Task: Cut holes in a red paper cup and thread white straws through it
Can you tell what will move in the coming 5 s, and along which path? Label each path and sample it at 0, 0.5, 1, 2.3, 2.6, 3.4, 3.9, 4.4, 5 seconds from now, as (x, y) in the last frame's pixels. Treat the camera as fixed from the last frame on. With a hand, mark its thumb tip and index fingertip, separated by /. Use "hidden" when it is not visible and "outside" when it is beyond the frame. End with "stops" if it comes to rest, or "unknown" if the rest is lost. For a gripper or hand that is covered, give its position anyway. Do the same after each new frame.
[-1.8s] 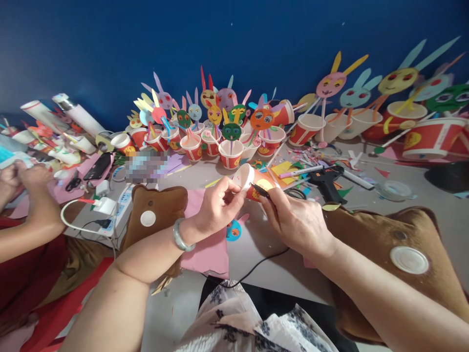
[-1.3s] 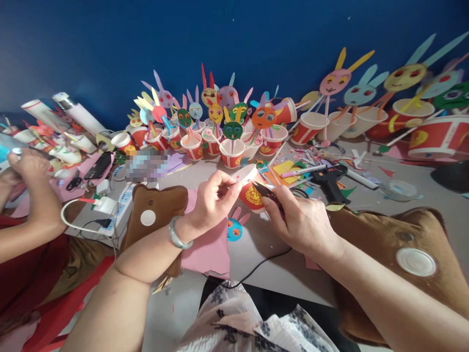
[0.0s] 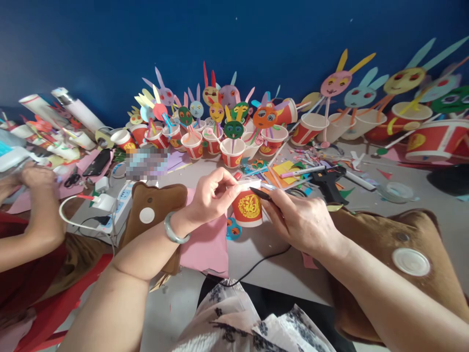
red paper cup: (248, 204) (245, 208) (251, 198) (248, 206) (244, 214) (239, 223) (235, 227) (237, 225) (234, 231)
small dark thread snips: (263, 196) (263, 197) (266, 194) (266, 196) (263, 200) (261, 206) (259, 211) (259, 208) (257, 214)
left hand: (244, 186)/(234, 190) (242, 186)/(233, 191) (245, 190)/(236, 192) (243, 188)/(233, 193) (240, 192)/(232, 194) (240, 196)/(230, 198) (241, 201)/(231, 203) (240, 199)/(232, 201) (243, 204)/(232, 204)
right hand: (264, 202)/(269, 202) (265, 204)/(268, 201) (265, 200)/(271, 202) (265, 202)/(273, 205) (266, 205)/(269, 203) (267, 211)/(276, 216) (265, 215)/(273, 217) (266, 213)/(271, 214) (266, 216)/(273, 224)

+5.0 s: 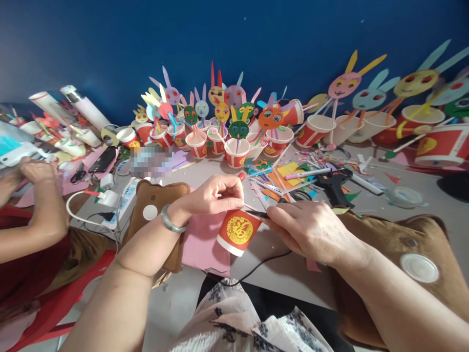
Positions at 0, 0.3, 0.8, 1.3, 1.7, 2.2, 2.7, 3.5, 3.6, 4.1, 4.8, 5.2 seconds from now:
red paper cup: (238, 231) (250, 202) (253, 195) (256, 188) (257, 189) (259, 197) (261, 197) (244, 217) (244, 218) (242, 222) (239, 225) (254, 192)
small dark thread snips: (261, 215) (263, 213) (267, 199) (268, 197) (267, 198) (269, 198) (269, 198) (265, 200) (265, 202) (262, 205) (261, 209) (272, 196)
left hand: (247, 204)/(236, 204) (245, 183)/(236, 187) (247, 180)/(245, 182) (248, 184)/(246, 187) (250, 188)/(248, 189) (254, 186)/(247, 190) (256, 186)/(248, 192) (247, 191)/(243, 195) (246, 192)/(243, 196) (247, 197)/(243, 201) (248, 199)/(243, 203) (248, 178)/(240, 184)
right hand: (270, 218)/(276, 225) (265, 218)/(271, 218) (265, 204)/(267, 204) (265, 202)/(271, 206) (266, 203)/(269, 206) (268, 203)/(274, 211) (269, 203)/(274, 208) (269, 206)/(277, 209) (269, 209)/(278, 211) (269, 211)/(275, 211) (270, 213)/(279, 217) (269, 202)/(273, 206)

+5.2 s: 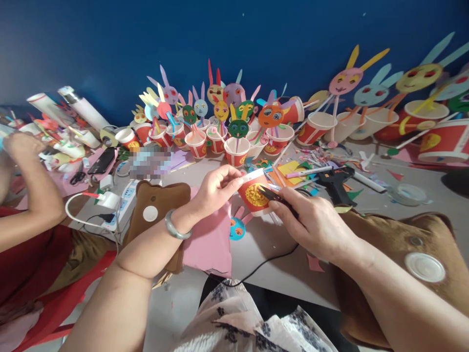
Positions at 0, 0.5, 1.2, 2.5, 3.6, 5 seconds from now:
red paper cup: (254, 192) (260, 194) (262, 196) (267, 197) (264, 188) (253, 195)
small dark thread snips: (273, 196) (271, 197) (272, 199) (288, 201) (288, 172) (278, 198)
left hand: (248, 177)/(241, 183) (254, 186)/(247, 190) (258, 187)/(249, 192) (261, 191)/(253, 195) (255, 206)/(260, 205) (251, 181)/(248, 183)
right hand: (270, 201)/(274, 205) (268, 201)/(274, 208) (270, 202)/(279, 213) (269, 199)/(283, 206) (282, 171)/(278, 190) (251, 208)/(258, 181)

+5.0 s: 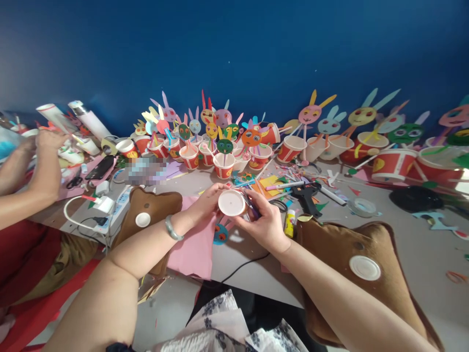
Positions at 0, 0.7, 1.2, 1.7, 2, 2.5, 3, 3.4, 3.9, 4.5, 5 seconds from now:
red paper cup: (233, 203) (230, 198) (225, 200) (224, 195) (221, 198) (225, 201) (229, 208) (231, 216) (232, 217) (230, 212) (227, 199)
small dark thread snips: (252, 206) (249, 203) (247, 205) (247, 204) (246, 204) (241, 212) (238, 214) (238, 223) (242, 225) (247, 219) (249, 212)
left hand: (232, 191)/(230, 193) (239, 214)/(236, 188) (236, 211)/(229, 189) (233, 208)/(229, 181) (230, 211)/(227, 183) (234, 214)/(235, 191) (229, 215)/(238, 201) (227, 218)/(239, 212) (228, 220)/(239, 215) (233, 225)/(240, 205) (234, 216)/(231, 188)
right hand: (230, 214)/(237, 191) (231, 208)/(240, 194) (237, 207)/(238, 196) (239, 205)/(242, 203) (243, 208)/(240, 199) (240, 213)/(245, 208) (240, 215)/(248, 216) (244, 225)/(250, 228) (244, 229)/(250, 231) (243, 219)/(248, 231) (243, 213)/(246, 221)

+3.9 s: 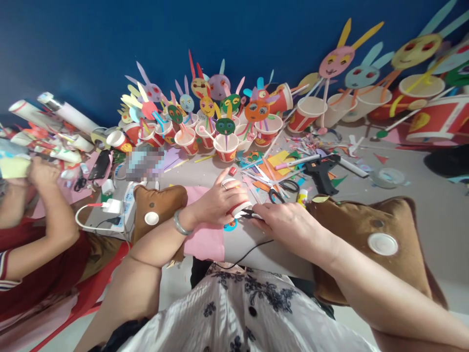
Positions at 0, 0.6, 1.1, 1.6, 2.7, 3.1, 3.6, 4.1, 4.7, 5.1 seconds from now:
red paper cup: (240, 206) (238, 205) (233, 192) (226, 189) (229, 188) (233, 188) (237, 186) (236, 186) (235, 186) (232, 188)
small dark thread snips: (251, 213) (257, 211) (259, 204) (250, 198) (249, 201) (250, 197) (252, 194) stops
left hand: (237, 210)/(248, 204) (243, 218)/(248, 196) (243, 210)/(237, 180) (241, 205)/(228, 175) (239, 199)/(225, 173) (241, 199)/(229, 171) (241, 199)/(233, 173) (244, 200)/(231, 174) (244, 202)/(232, 175) (242, 208)/(236, 175)
right hand: (254, 217)/(261, 218) (253, 212)/(259, 221) (252, 208)/(256, 211) (247, 202)/(251, 201) (246, 204)/(249, 200) (247, 202)/(250, 197) (251, 197)/(254, 197) (252, 198)/(254, 199) (253, 198)/(255, 198) (256, 198)/(256, 196)

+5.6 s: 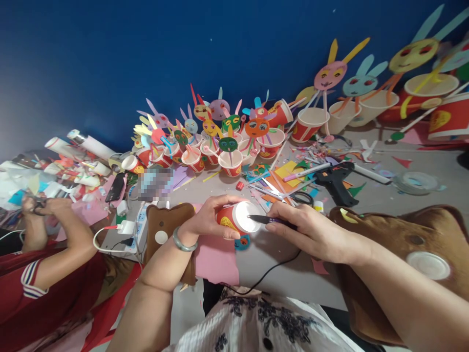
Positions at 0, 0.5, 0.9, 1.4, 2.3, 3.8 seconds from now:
red paper cup: (237, 216) (238, 238) (225, 198) (214, 179) (206, 177) (217, 180)
small dark thread snips: (266, 220) (271, 229) (275, 233) (250, 242) (259, 206) (253, 208)
left hand: (241, 240)/(247, 204) (233, 256)/(251, 225) (228, 208)/(226, 186) (212, 185)/(216, 169) (236, 191)/(238, 190) (224, 190)/(227, 188)
right hand: (267, 222)/(277, 228) (277, 232)/(280, 234) (268, 246)/(272, 237) (247, 250)/(254, 245) (256, 211)/(256, 201) (264, 203)/(268, 202)

